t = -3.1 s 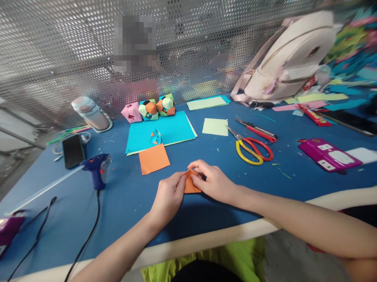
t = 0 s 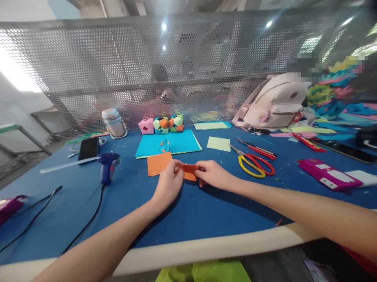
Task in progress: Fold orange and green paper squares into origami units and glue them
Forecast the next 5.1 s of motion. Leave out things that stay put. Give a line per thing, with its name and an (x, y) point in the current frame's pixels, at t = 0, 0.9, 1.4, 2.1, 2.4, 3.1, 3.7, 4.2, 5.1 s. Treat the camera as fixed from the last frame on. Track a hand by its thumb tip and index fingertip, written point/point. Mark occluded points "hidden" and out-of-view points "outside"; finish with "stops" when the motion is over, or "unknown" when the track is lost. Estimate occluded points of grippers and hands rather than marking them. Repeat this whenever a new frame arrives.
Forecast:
folded orange origami paper: (189, 172) (192, 177) (192, 184) (192, 182) (185, 169) stops
light green paper square: (219, 144) (219, 144) (219, 144) (219, 144) (215, 142) (218, 143) (210, 136) (207, 178) (199, 175)
left hand: (181, 169)/(185, 166) (192, 171)/(194, 170) (191, 173)/(196, 177) (189, 173)/(192, 173) (182, 164)/(182, 161) (184, 168)/(186, 162) (185, 169)/(189, 165) (195, 170)/(192, 177) (191, 168)/(190, 169)
right hand: (194, 172)/(195, 177) (197, 169)/(208, 178) (196, 172)/(198, 180) (198, 167)/(196, 174) (213, 146)/(214, 145) (215, 140)/(215, 139) (205, 126)/(206, 125) (202, 161)/(197, 154) (203, 152)/(206, 158)

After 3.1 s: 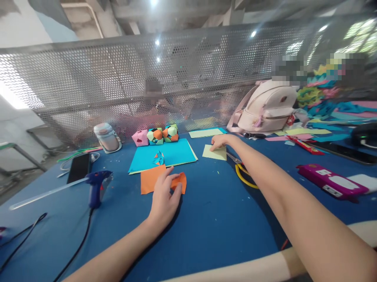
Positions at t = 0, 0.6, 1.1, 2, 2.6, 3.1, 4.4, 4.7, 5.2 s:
light green paper square: (215, 152) (205, 145) (203, 195) (195, 192) (204, 201) (201, 212) (196, 216) stops
left hand: (179, 184)/(180, 178) (179, 186)/(184, 182) (189, 188)/(187, 195) (184, 186)/(185, 186) (185, 196)/(187, 203) (178, 200)/(185, 205) (176, 197)/(179, 202) (176, 197)/(180, 202) (174, 195)/(178, 200)
right hand: (211, 149)/(212, 147) (200, 136)/(200, 134) (195, 178)/(190, 170) (196, 168)/(200, 173) (204, 189)/(208, 191) (205, 199)/(200, 199) (209, 219)/(198, 221) (208, 219)/(198, 223) (209, 223)/(198, 226)

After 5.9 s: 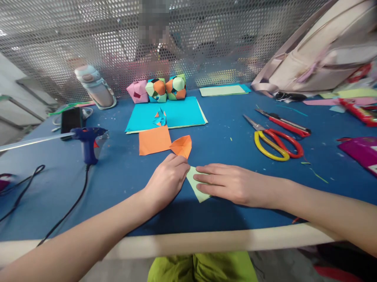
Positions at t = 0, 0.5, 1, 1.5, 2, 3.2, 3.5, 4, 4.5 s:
light green paper square: (198, 184) (199, 187) (198, 182) (203, 183) (203, 189) (205, 164) (208, 189) (208, 180) (218, 199)
left hand: (189, 167)/(190, 176) (196, 177)/(189, 181) (200, 184)/(191, 180) (199, 189)/(188, 177) (199, 190)/(198, 178) (189, 171)/(190, 160) (188, 182)/(195, 160) (188, 179)/(194, 151) (186, 186)/(204, 161)
right hand: (212, 191)/(199, 189) (212, 192)/(197, 189) (211, 192)/(198, 188) (239, 198)/(219, 196) (211, 214)/(198, 174) (221, 157)/(223, 168) (210, 174)/(205, 169) (215, 169)/(213, 164) (228, 179)/(224, 183)

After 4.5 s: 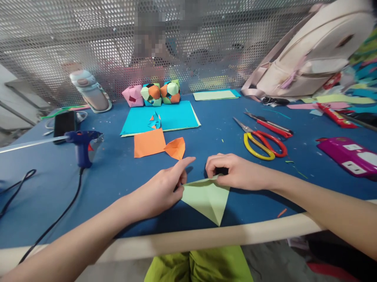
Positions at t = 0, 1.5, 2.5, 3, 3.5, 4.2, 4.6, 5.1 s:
light green paper square: (210, 197) (207, 199) (202, 197) (201, 197) (200, 196) (203, 198) stops
left hand: (180, 186)/(197, 161) (176, 187)/(185, 188) (173, 179)/(178, 181) (172, 179)/(177, 184) (173, 177)/(175, 184) (188, 189)/(190, 196) (187, 189)/(190, 196) (183, 181)/(188, 190)
right hand: (219, 178)/(216, 182) (217, 192)/(215, 203) (215, 195)/(203, 196) (214, 194)/(203, 193) (214, 195)/(203, 194) (214, 196)/(203, 194) (213, 198)/(203, 195) unknown

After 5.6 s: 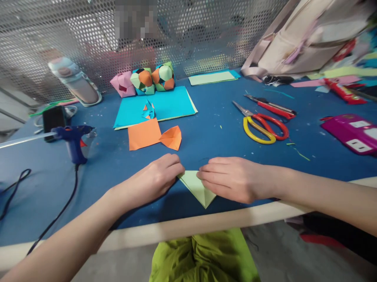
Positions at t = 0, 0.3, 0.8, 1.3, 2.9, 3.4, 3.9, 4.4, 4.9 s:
light green paper square: (201, 187) (200, 188) (199, 190) (199, 190) (205, 185) (206, 192) (206, 193) (204, 186) (204, 190)
left hand: (178, 172)/(182, 181) (177, 171)/(182, 181) (178, 172)/(178, 184) (182, 179)/(183, 189) (218, 244)/(203, 230) (220, 250)/(206, 227) (221, 252)/(204, 229) (219, 249)/(202, 229) (180, 188)/(195, 175)
right hand: (210, 187)/(205, 185) (218, 190)/(206, 188) (215, 194)/(205, 191) (214, 194)/(207, 193) (238, 182)/(222, 185) (184, 180)/(170, 181) (185, 182)/(173, 178) (258, 190)/(231, 189) (222, 189)/(203, 171)

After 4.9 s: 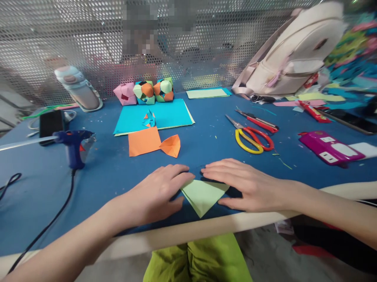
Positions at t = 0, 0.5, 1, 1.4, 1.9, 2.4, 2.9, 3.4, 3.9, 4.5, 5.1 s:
light green paper square: (203, 195) (182, 152) (181, 156) (183, 159) (179, 159) (180, 162) (185, 165) (181, 159) (184, 162) (184, 167) (184, 166)
left hand: (180, 193)/(194, 180) (168, 158)/(165, 165) (175, 150)/(178, 150) (178, 152)/(183, 150) (175, 151)/(179, 150) (175, 152)/(174, 162) (179, 156)/(178, 163) (174, 148)/(178, 146) (171, 151)/(178, 148) (171, 153)/(179, 149) (176, 152)/(181, 149)
right hand: (219, 194)/(202, 177) (192, 138)/(192, 128) (192, 154)/(191, 138) (197, 140)/(195, 146) (196, 140)/(196, 151) (200, 131)/(193, 143) (191, 153)/(191, 149) (191, 156)/(190, 140) (189, 156)/(190, 149) (191, 158)/(193, 161) (188, 151)/(192, 149)

